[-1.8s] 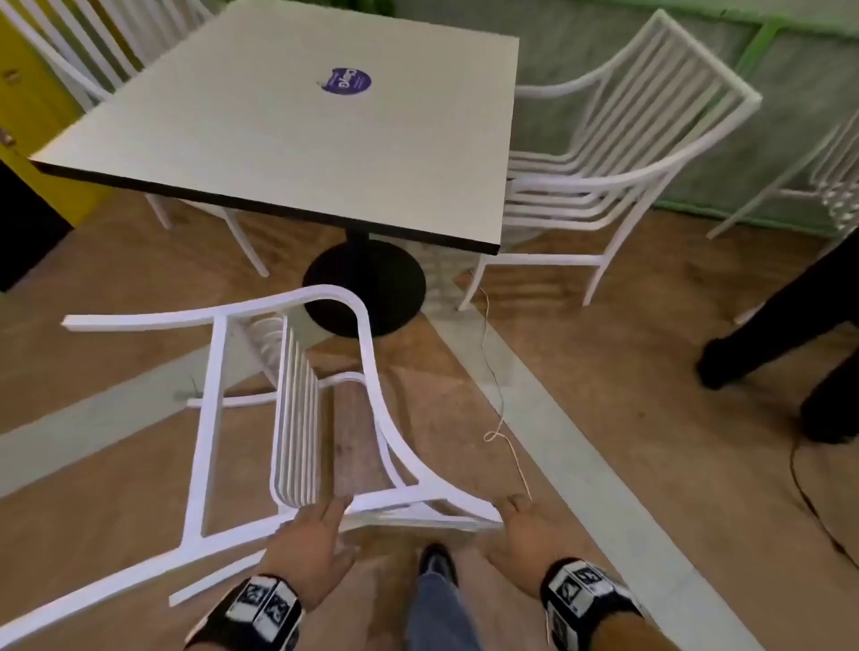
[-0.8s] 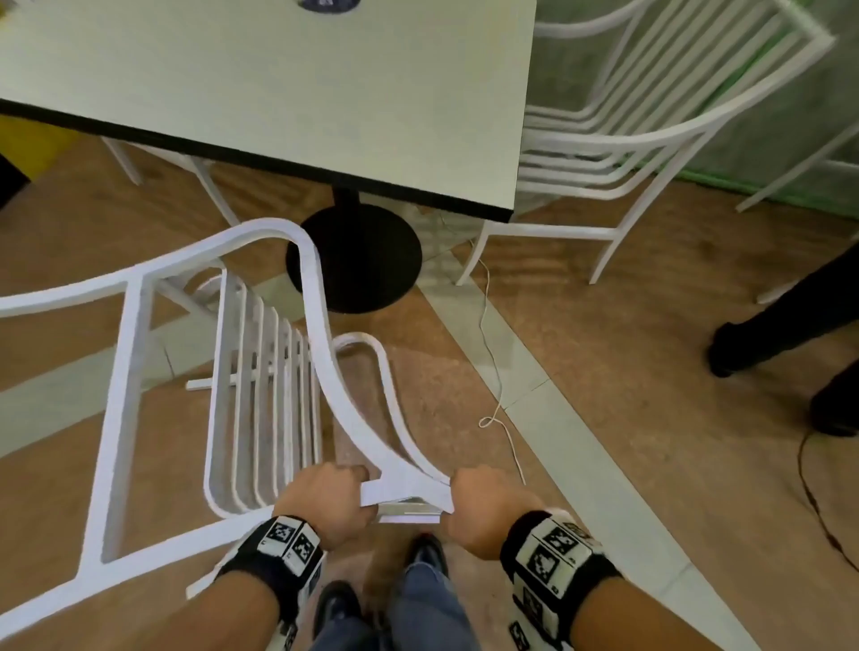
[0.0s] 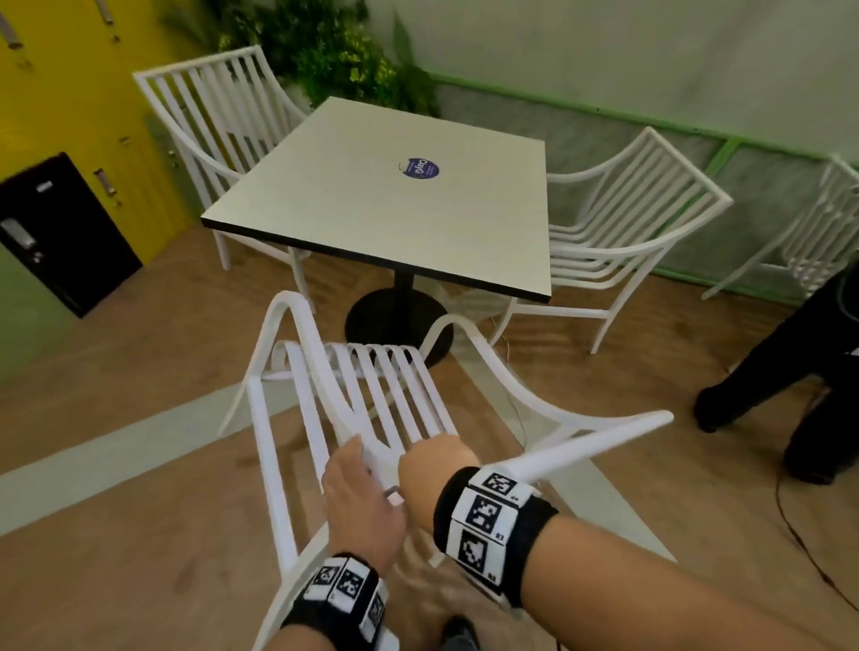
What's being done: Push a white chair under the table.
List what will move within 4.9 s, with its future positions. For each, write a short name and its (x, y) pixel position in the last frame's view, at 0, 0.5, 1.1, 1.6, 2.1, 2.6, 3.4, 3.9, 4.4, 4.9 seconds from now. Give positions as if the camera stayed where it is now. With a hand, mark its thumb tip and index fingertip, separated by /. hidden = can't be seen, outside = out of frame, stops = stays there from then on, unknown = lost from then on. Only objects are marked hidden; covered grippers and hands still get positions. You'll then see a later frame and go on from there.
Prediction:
white slatted armchair: (389, 423) (386, 462) (379, 443) (371, 434) (363, 450) (377, 441) (309, 430) (300, 427) hidden hidden
left hand: (395, 486)/(364, 444) (343, 533)/(338, 532) (268, 506)/(269, 482) (262, 502)/(259, 494) (332, 546)/(330, 522) (350, 512)/(343, 509) (255, 486)/(250, 482) (245, 495)/(223, 476) unknown
right hand: (415, 484)/(420, 476) (485, 580)/(486, 519) (390, 518)/(395, 500) (345, 507)/(347, 488) (425, 518)/(442, 503) (421, 508)/(437, 495) (306, 511)/(337, 501) (285, 515)/(329, 504) unknown

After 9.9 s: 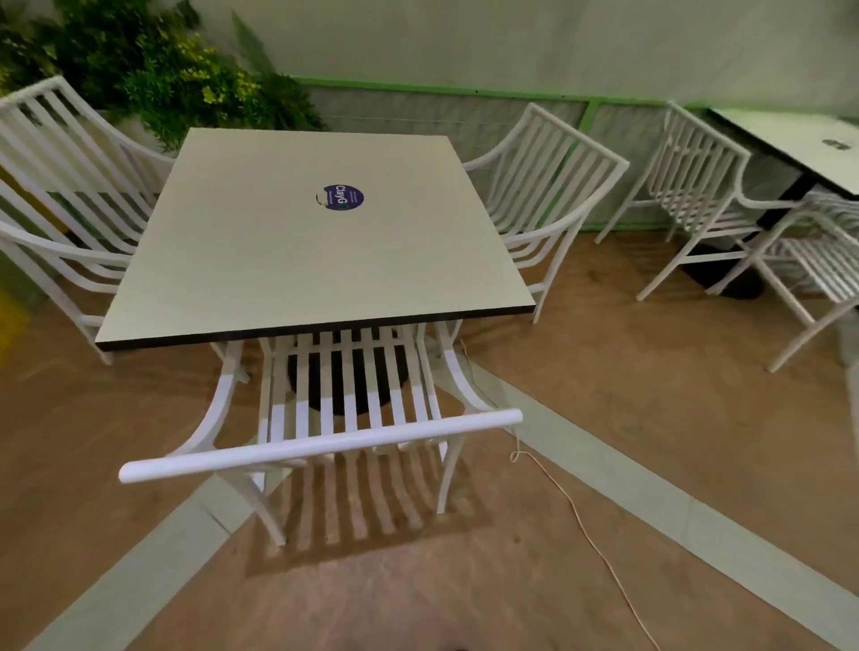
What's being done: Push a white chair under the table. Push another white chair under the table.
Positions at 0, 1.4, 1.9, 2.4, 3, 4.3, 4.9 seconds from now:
white slatted armchair: (530, 208) (530, 208) (530, 208) (530, 208) (529, 189) (527, 197) (543, 172)

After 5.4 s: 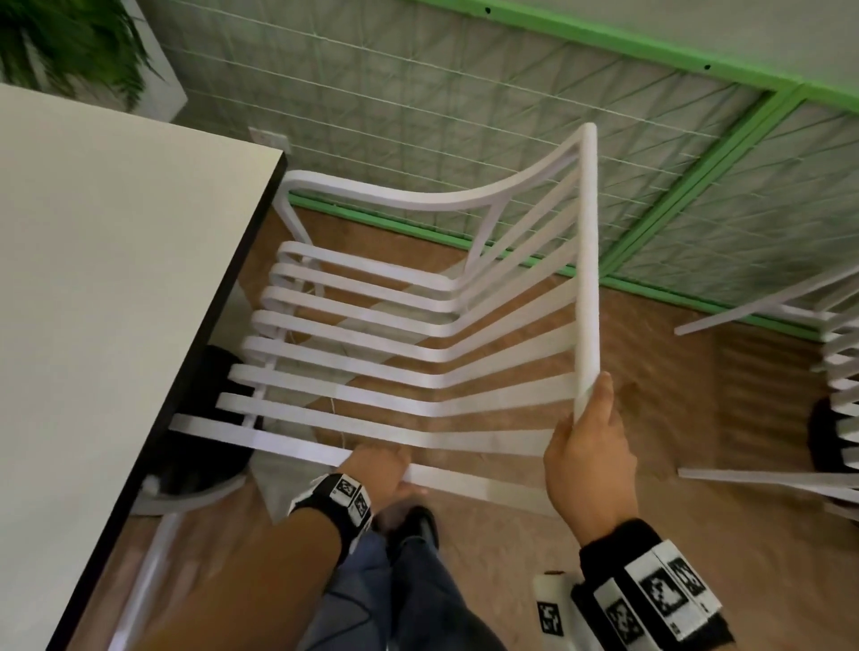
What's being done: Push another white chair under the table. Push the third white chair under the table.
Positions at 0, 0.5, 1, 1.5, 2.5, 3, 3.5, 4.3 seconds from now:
white slatted armchair: (443, 352) (425, 364) (422, 377) (416, 413) (407, 425) (388, 448) (315, 568) hidden
left hand: (425, 487)/(402, 455) (395, 509)/(377, 474) (395, 514)/(374, 483) (392, 542)/(369, 503) (387, 551)/(360, 515) outside/(236, 608) unknown
right hand: (566, 419)/(604, 375) (535, 455)/(575, 406) (533, 454)/(579, 393) (537, 493)/(581, 427) (532, 507)/(575, 441) (472, 564)/(495, 489) unknown

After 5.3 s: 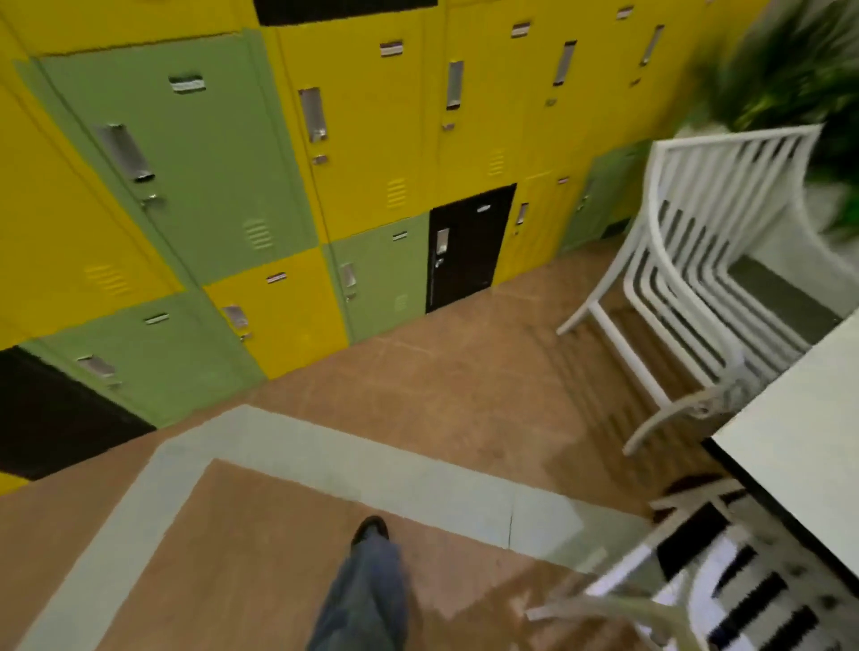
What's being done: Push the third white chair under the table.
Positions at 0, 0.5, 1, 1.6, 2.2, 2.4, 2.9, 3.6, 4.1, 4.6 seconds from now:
white slatted armchair: (711, 275) (711, 275) (711, 275) (710, 245) (698, 255) (690, 257) (693, 256) (697, 234) (708, 248) (717, 254)

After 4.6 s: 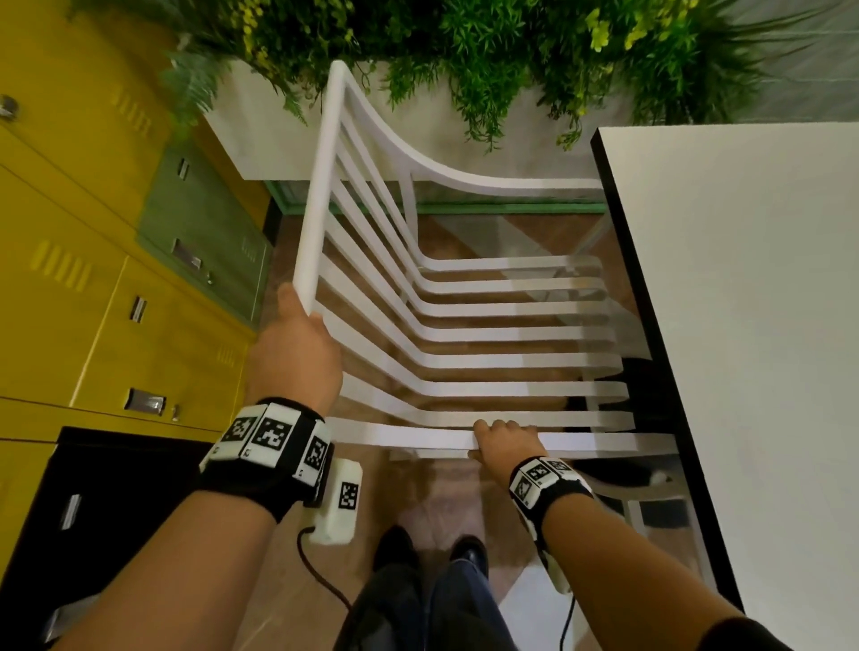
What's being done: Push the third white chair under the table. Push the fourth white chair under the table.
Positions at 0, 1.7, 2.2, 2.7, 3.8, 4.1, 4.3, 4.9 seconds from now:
white slatted armchair: (651, 503) (651, 503) (651, 503) (651, 503) (651, 503) (651, 503) outside outside
white slatted armchair: (436, 329) (452, 391) stops

